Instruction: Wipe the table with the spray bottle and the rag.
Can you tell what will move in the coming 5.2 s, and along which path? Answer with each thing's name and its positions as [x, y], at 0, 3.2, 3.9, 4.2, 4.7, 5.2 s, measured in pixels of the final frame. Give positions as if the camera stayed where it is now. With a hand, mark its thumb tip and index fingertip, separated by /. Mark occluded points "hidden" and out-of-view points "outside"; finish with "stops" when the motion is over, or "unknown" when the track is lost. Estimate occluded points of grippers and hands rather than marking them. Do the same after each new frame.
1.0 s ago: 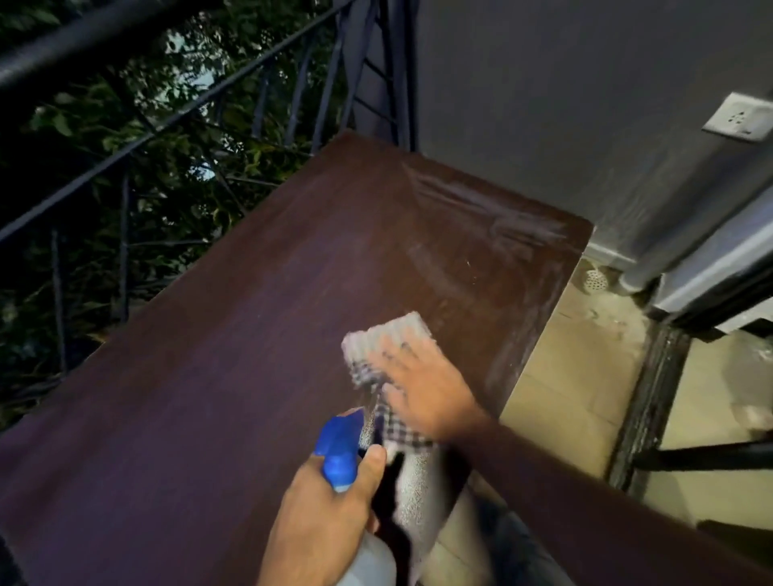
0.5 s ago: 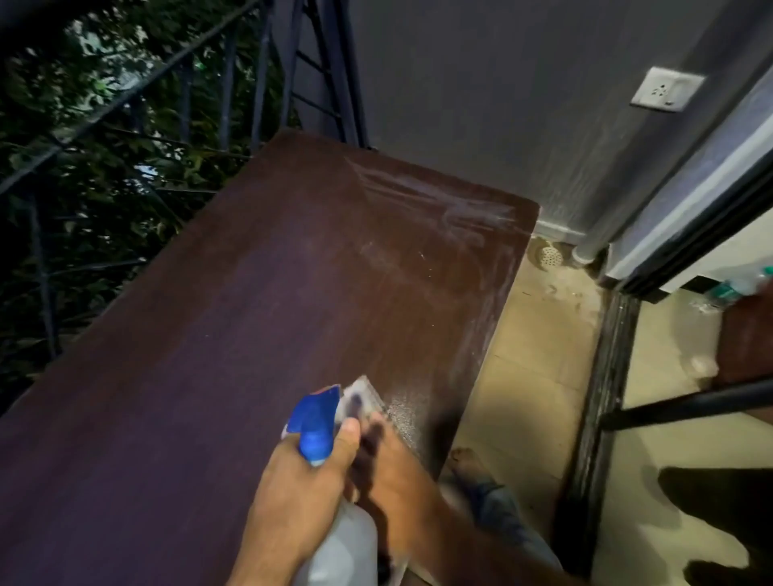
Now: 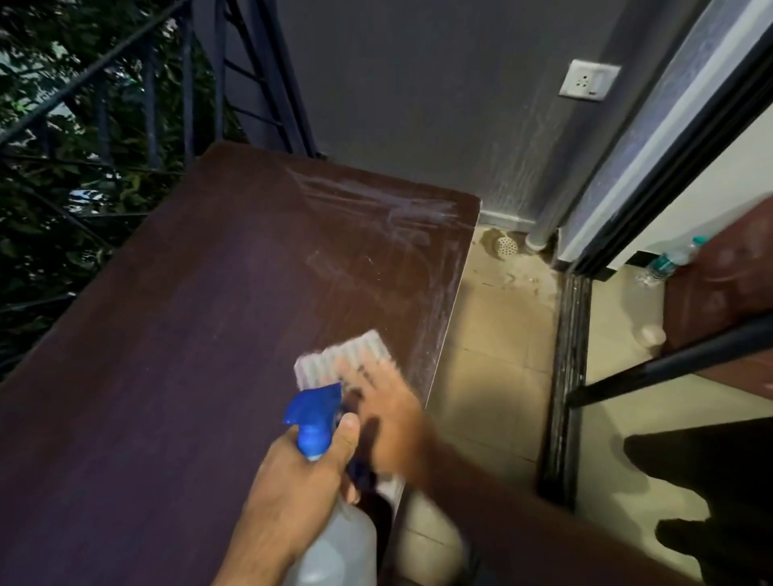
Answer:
white spray bottle with blue nozzle: [326, 495] [384, 275] [332, 282] [304, 293] [285, 302] [289, 251]
checkered rag: [348, 393] [423, 237] [394, 238] [332, 195] [324, 280] [334, 248]
left hand: [341, 406]/[343, 467] [398, 219]/[390, 265] [325, 220]/[331, 267] [285, 236]/[301, 280] [262, 250]/[276, 285] [270, 200]/[278, 238]
right hand: [343, 407]/[328, 368] [413, 232]/[413, 202] [386, 245]/[375, 218] [321, 199]/[311, 174] [328, 290]/[297, 281] [331, 262]/[304, 241]

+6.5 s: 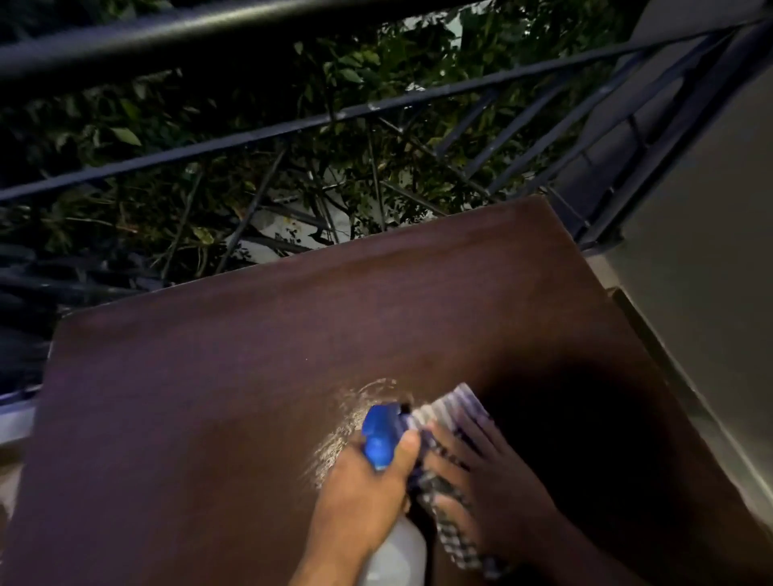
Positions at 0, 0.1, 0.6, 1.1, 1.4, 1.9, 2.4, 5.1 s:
white spray bottle with blue nozzle: [386, 501] [348, 527] outside outside outside outside outside hidden
checkered rag: [453, 471] [420, 424] [336, 490] [208, 474] outside outside outside [606, 541]
left hand: [410, 428]/[395, 456] [370, 451]/[355, 486] [233, 535]/[237, 575] outside outside outside outside outside
right hand: [436, 498]/[418, 444] [408, 440]/[398, 392] [319, 518]/[314, 471] [177, 501]/[187, 447] outside outside outside [496, 439]/[528, 413]

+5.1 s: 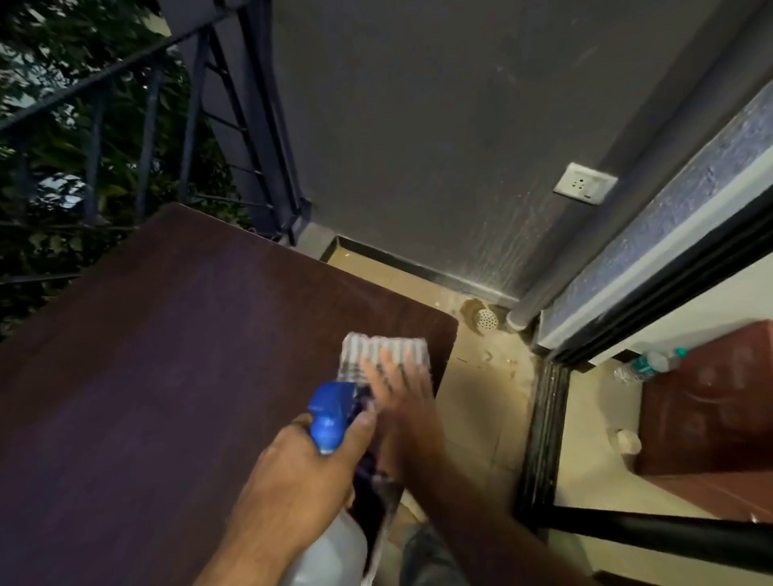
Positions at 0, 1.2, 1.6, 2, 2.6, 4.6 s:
checkered rag: [382, 393] [367, 340] [310, 312] [242, 304] [195, 362] outside
left hand: [364, 406]/[342, 453] [291, 329]/[282, 369] [252, 371]/[247, 408] [193, 432]/[190, 462] [53, 533]/[10, 534] unknown
right hand: [267, 405]/[277, 364] [355, 343]/[348, 313] [290, 320]/[282, 290] [205, 321]/[202, 282] [159, 389]/[149, 353] unknown

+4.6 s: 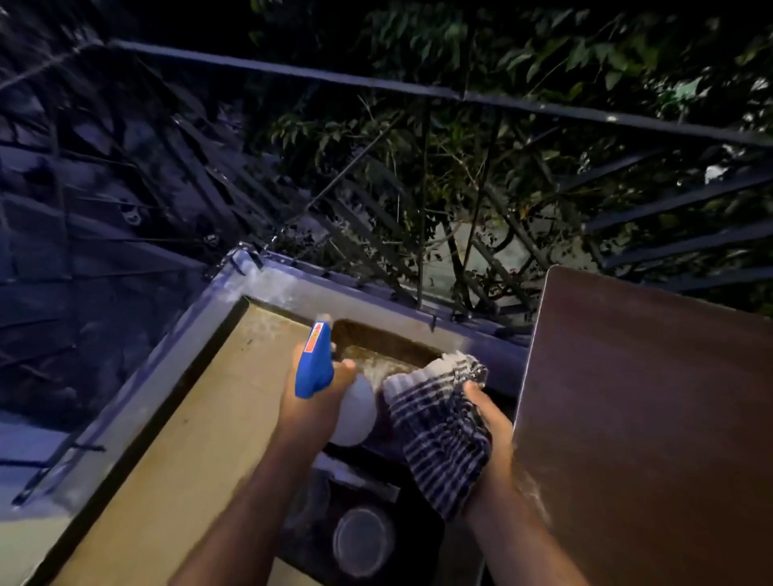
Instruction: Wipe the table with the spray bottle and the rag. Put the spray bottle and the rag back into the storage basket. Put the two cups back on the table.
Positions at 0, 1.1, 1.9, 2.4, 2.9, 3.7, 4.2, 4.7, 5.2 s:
checkered rag: [438, 429] [407, 395] [406, 410] stops
clear glass cup: [302, 498] [302, 498] [289, 502] [290, 501] [292, 499] [353, 577] outside outside outside
clear glass cup: [364, 539] [364, 539] [364, 539] [361, 538] [361, 534] [563, 533] outside outside outside
left hand: [352, 365]/[336, 370] [359, 406]/[344, 373] [316, 529]/[278, 463] [324, 531]/[282, 467] [321, 521]/[291, 470] [418, 581]/[320, 503] outside outside outside
right hand: [458, 385]/[424, 381] [399, 381]/[412, 370] [413, 447]/[424, 432] [354, 509]/[391, 504] [322, 551]/[383, 509] outside/[581, 488] outside outside outside

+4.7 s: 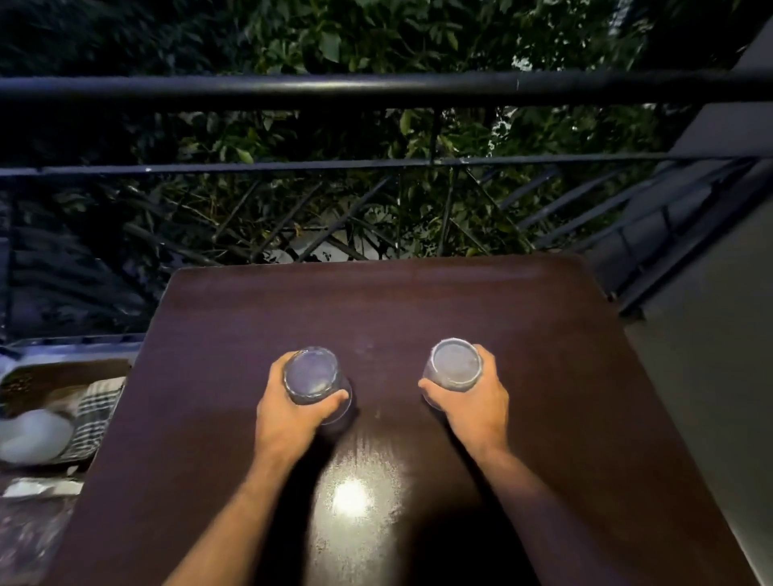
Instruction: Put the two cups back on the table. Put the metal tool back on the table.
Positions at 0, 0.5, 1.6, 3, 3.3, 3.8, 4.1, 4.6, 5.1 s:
clear glass cup: [316, 382] [330, 383] stops
clear glass cup: [452, 369] [456, 377] [459, 384] stops
flat silver metal tool: [42, 488] [42, 488] [42, 488] [38, 489] [48, 491] [30, 493] outside [36, 427] [271, 339]
left hand: [347, 396]/[307, 357] [360, 402]/[323, 358] [262, 396]/[241, 367] outside outside/[12, 477] outside outside outside [246, 361]/[205, 295]
right hand: [418, 383]/[467, 344] [426, 392]/[468, 355] [393, 312]/[402, 301] [59, 499]/[74, 473] [43, 505]/[72, 468] [38, 500]/[45, 478] outside [6, 455]/[27, 401] [258, 369]/[279, 332]

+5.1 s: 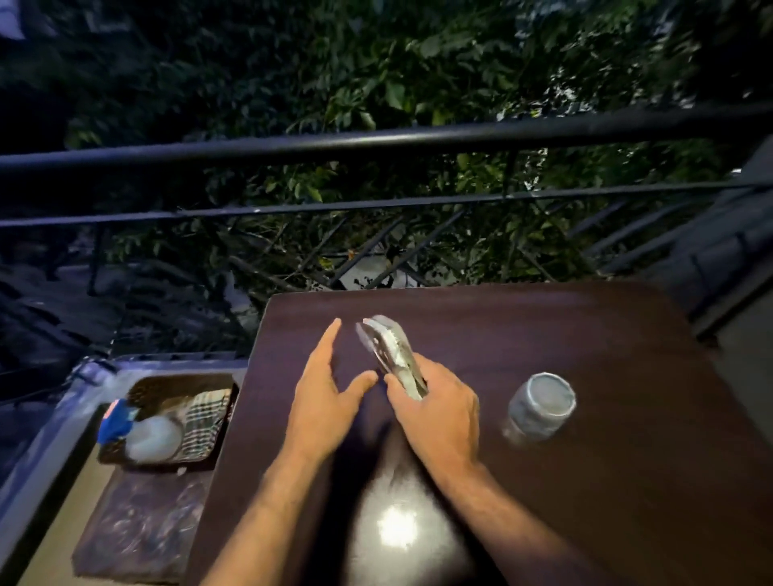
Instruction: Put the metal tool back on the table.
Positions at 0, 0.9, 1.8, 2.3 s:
flat silver metal tool: [393, 355] [483, 399] [483, 405] [483, 410]
left hand: [372, 374]/[338, 317] [439, 408]/[424, 358] [442, 414]/[425, 363] [438, 413]/[426, 364]
right hand: [392, 381]/[405, 349] [473, 415]/[492, 418] [482, 429]/[511, 427] [518, 406]/[525, 367]

